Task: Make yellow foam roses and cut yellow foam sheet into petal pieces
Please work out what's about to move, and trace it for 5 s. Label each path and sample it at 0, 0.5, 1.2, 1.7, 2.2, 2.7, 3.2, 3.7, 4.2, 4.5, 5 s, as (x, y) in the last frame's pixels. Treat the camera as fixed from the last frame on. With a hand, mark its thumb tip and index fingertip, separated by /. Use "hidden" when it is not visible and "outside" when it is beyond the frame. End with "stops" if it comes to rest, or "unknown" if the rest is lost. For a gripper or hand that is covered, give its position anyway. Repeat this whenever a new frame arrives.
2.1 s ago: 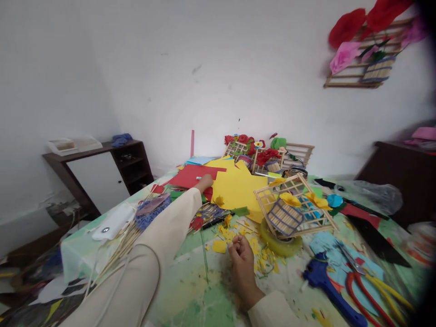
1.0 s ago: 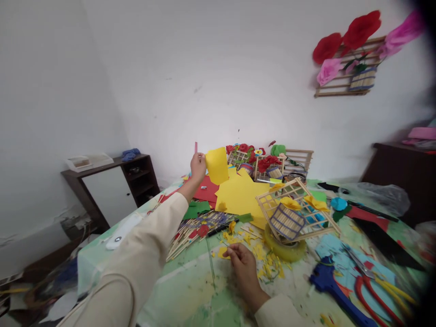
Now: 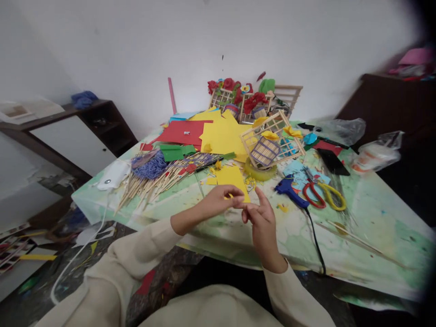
small yellow foam flower: (218, 166) (218, 166) (218, 166) (218, 166) (218, 166) (218, 166) (218, 166) (203, 152) (194, 155) (203, 162) (203, 162)
left hand: (243, 197)/(243, 197) (240, 209)/(235, 210) (180, 172)/(178, 167) (212, 186)/(217, 179) (226, 202)/(229, 199) (222, 188)/(225, 187) (206, 165)/(206, 169) (196, 153)/(200, 155) (189, 153)/(194, 153) (194, 157)/(196, 159) (197, 155)/(200, 155)
right hand: (250, 204)/(257, 187) (235, 218)/(244, 196) (259, 200)/(262, 206) (246, 204)/(241, 195) (244, 201)/(242, 205) (234, 201)/(235, 204) (238, 201)/(233, 204) (239, 203)/(237, 194) (239, 203)/(237, 196) (239, 203)/(237, 196) (239, 202)/(238, 206)

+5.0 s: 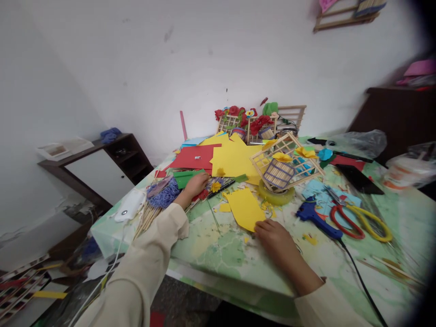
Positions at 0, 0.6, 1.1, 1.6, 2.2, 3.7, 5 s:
yellow foam sheet piece: (245, 209) (257, 227) (254, 234) (255, 227) (252, 225) (256, 226) (250, 221)
left hand: (208, 181)/(211, 181) (236, 228)/(242, 222) (239, 241)/(238, 241) (239, 231)/(240, 231) (238, 222)/(229, 228) (243, 238)/(256, 238) (232, 224)/(238, 224)
right hand: (257, 233)/(257, 237) (287, 238)/(276, 237) (284, 253)/(269, 238) (272, 241)/(272, 244) (271, 228)/(277, 239) (267, 225)/(279, 228) (270, 237)/(267, 238)

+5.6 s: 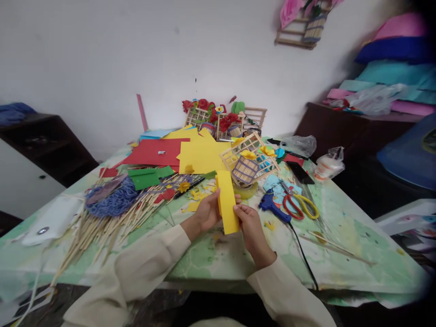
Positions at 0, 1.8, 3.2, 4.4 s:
yellow foam sheet piece: (228, 202) (202, 186) (209, 183) (209, 186)
left hand: (222, 190)/(233, 192) (200, 176)/(204, 172) (210, 167)/(212, 165) (207, 169)/(213, 169)

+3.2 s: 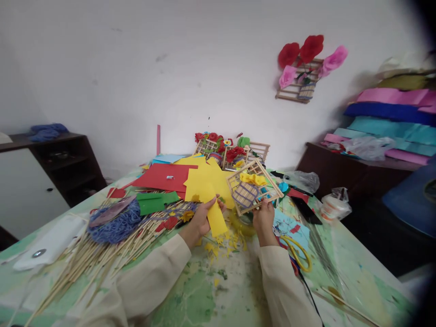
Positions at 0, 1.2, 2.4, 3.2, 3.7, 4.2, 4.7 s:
yellow foam sheet piece: (215, 215) (214, 218) (205, 216) (216, 209) (209, 209) (217, 207) (210, 207)
red and yellow handled scissors: (294, 249) (294, 249) (288, 265) (243, 267) (243, 269) (252, 269) (247, 279)
left hand: (216, 199)/(218, 197) (213, 201)/(219, 201) (202, 204)/(208, 202) (229, 227)/(225, 210) (223, 219)/(219, 209) (230, 207)/(225, 203) (210, 198)/(213, 198)

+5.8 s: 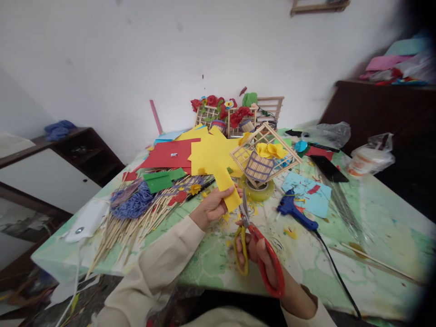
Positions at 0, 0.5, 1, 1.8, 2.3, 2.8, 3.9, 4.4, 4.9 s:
yellow foam sheet piece: (228, 189) (227, 189) (226, 188) (230, 186) (232, 190) (231, 195) (239, 205) (238, 203) (234, 206)
left hand: (234, 189)/(236, 187) (236, 190)/(237, 189) (235, 190)/(236, 188) (238, 192)/(240, 193) (240, 196)/(241, 195) (229, 185)/(231, 185) (240, 198)/(240, 198) (237, 197)/(238, 197) (229, 189)/(230, 188)

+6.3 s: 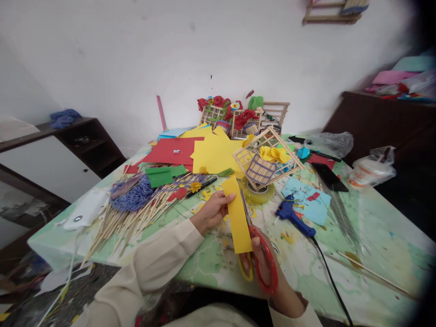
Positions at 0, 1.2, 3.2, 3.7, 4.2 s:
red and yellow handled scissors: (255, 243) (256, 236) (266, 228) (256, 228) (251, 228)
left hand: (237, 196)/(238, 195) (241, 203)/(242, 206) (220, 179)/(212, 170) (237, 197)/(239, 198) (234, 197)/(235, 196)
right hand: (254, 236)/(241, 244) (254, 233)/(242, 235) (250, 225)/(259, 213) (238, 233)/(246, 217) (246, 229)/(249, 208)

